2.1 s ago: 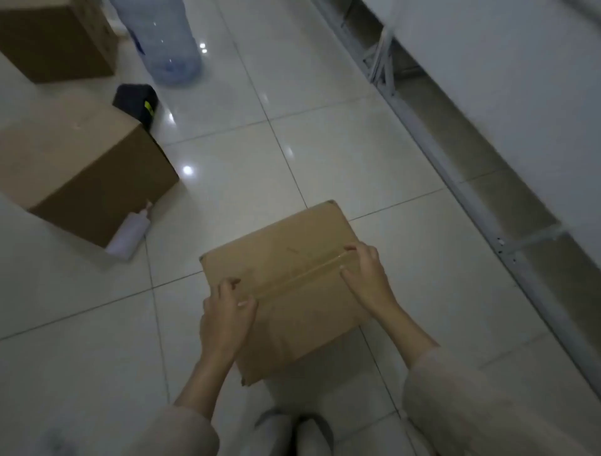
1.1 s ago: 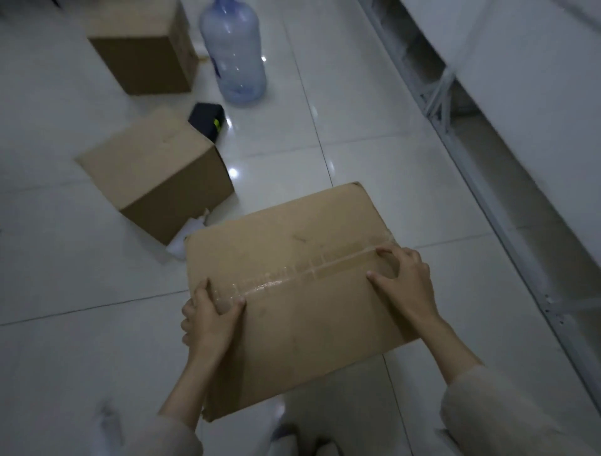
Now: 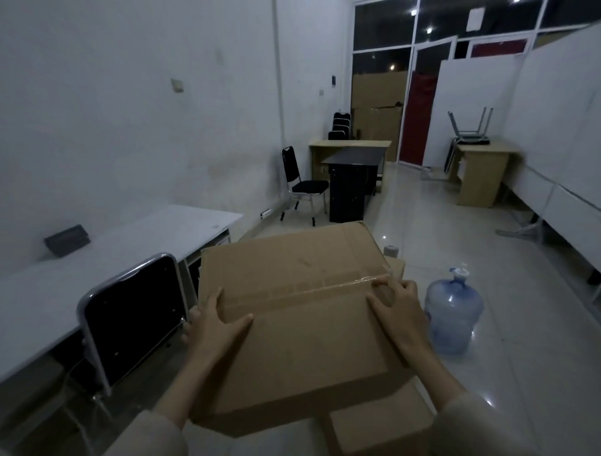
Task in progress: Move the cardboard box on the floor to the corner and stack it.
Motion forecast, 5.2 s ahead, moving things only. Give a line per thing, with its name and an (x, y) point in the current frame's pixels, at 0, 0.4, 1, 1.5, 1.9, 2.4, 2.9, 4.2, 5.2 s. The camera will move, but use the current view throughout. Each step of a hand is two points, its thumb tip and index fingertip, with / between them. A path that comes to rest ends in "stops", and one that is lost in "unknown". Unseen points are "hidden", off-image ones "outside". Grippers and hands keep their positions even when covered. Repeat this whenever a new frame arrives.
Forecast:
taped cardboard box: (300, 324) (272, 255) (275, 213) (272, 186) (265, 178) (242, 191) (231, 220) (232, 252) (232, 252)
left hand: (250, 308)/(217, 283) (241, 244)/(219, 229) (254, 205)/(240, 200) (255, 183)/(246, 182) (252, 179)/(242, 179) (233, 193)/(222, 194) (220, 223)/(211, 225) (213, 219)/(211, 219) (217, 172)/(216, 173)
right hand: (367, 288)/(372, 277) (317, 226)/(322, 222) (303, 192)/(305, 191) (293, 169)/(293, 169) (281, 162)/(281, 162) (255, 178)/(253, 178) (241, 207)/(239, 207) (231, 212)/(228, 213) (231, 170)/(228, 170)

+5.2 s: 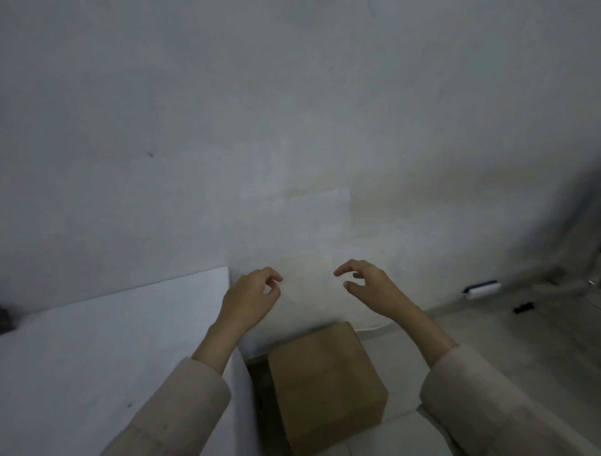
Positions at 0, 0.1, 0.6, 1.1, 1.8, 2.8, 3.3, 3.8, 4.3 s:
left hand: (279, 286)/(284, 280) (288, 308)/(295, 303) outside unknown
right hand: (346, 286)/(336, 279) (358, 317)/(346, 307) outside unknown

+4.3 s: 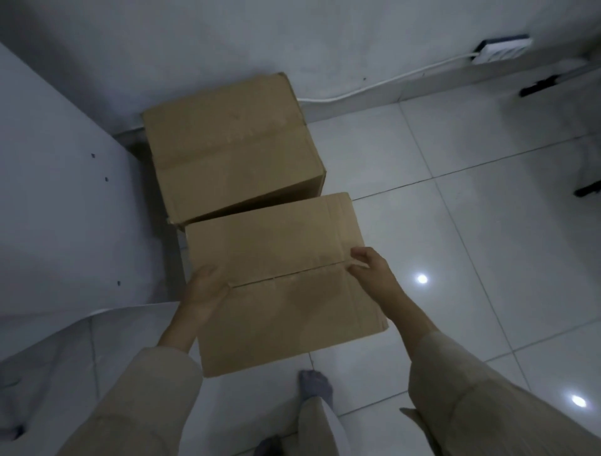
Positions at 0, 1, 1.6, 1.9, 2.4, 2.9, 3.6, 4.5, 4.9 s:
cardboard box with dark seam: (282, 282) (283, 300) stops

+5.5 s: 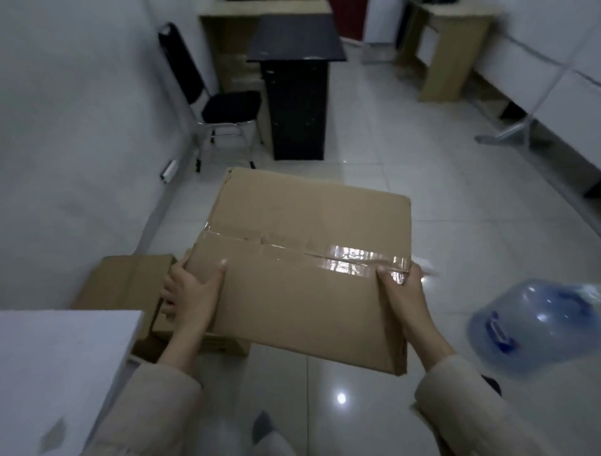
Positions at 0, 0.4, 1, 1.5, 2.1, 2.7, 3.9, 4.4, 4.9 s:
cardboard box with shiny tape: (305, 268) (234, 233) (177, 225) (122, 252) (116, 269) (104, 255) (176, 255) stops
left hand: (217, 257)/(176, 257) (148, 233)/(112, 239) (114, 238)/(82, 245) (77, 285)/(44, 288) (83, 294)/(54, 303) (89, 242)/(80, 241) (296, 229)/(303, 225) (389, 262)/(400, 263) (497, 265)/(509, 268)
right hand: (373, 262)/(387, 252) (287, 195)/(297, 190) (206, 172)/(210, 167) (147, 198)/(144, 193) (139, 223)/(135, 212) (139, 203)/(133, 203) (364, 230)/(356, 221) (490, 317)/(482, 302) outside

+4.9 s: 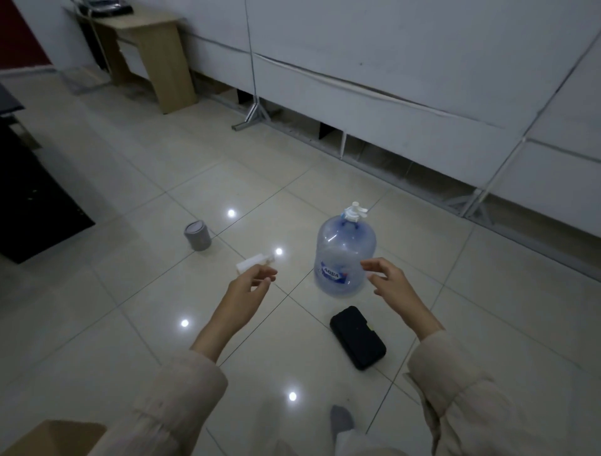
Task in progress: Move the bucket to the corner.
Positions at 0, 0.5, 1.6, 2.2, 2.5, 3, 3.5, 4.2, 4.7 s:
blue water jug: (344, 254) (344, 254) (346, 246) (342, 250) (325, 242) (256, 239) (125, 266) outside outside
left hand: (268, 278)/(278, 275) (317, 230)/(322, 227) (340, 209)/(345, 197) (346, 223)/(346, 212) (325, 217)/(320, 205) (253, 213)/(245, 200) (89, 217)/(69, 208) outside outside
right hand: (371, 277)/(360, 266) (396, 220)/(388, 212) (349, 215)/(357, 206) (342, 214)/(347, 207) (320, 206)/(319, 199) (242, 203)/(238, 200) (64, 216)/(65, 217) outside outside

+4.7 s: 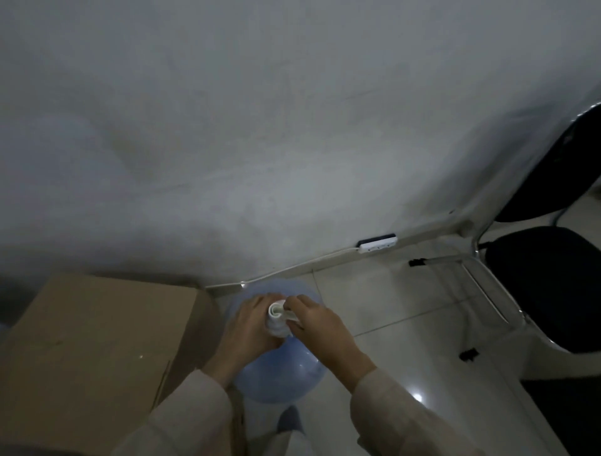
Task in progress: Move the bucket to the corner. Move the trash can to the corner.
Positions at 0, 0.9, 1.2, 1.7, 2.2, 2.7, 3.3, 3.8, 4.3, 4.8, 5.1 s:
blue water jug: (274, 343) (268, 314) (270, 310) (265, 299) stops
left hand: (282, 331)/(280, 301) (273, 283)/(264, 267) (269, 283)/(261, 269) (299, 304)/(307, 294) (468, 418)/(487, 421) outside outside outside outside outside outside
right hand: (291, 313)/(284, 295) (273, 271)/(266, 263) (282, 276)/(275, 262) (341, 305)/(335, 294) outside outside outside outside outside outside outside

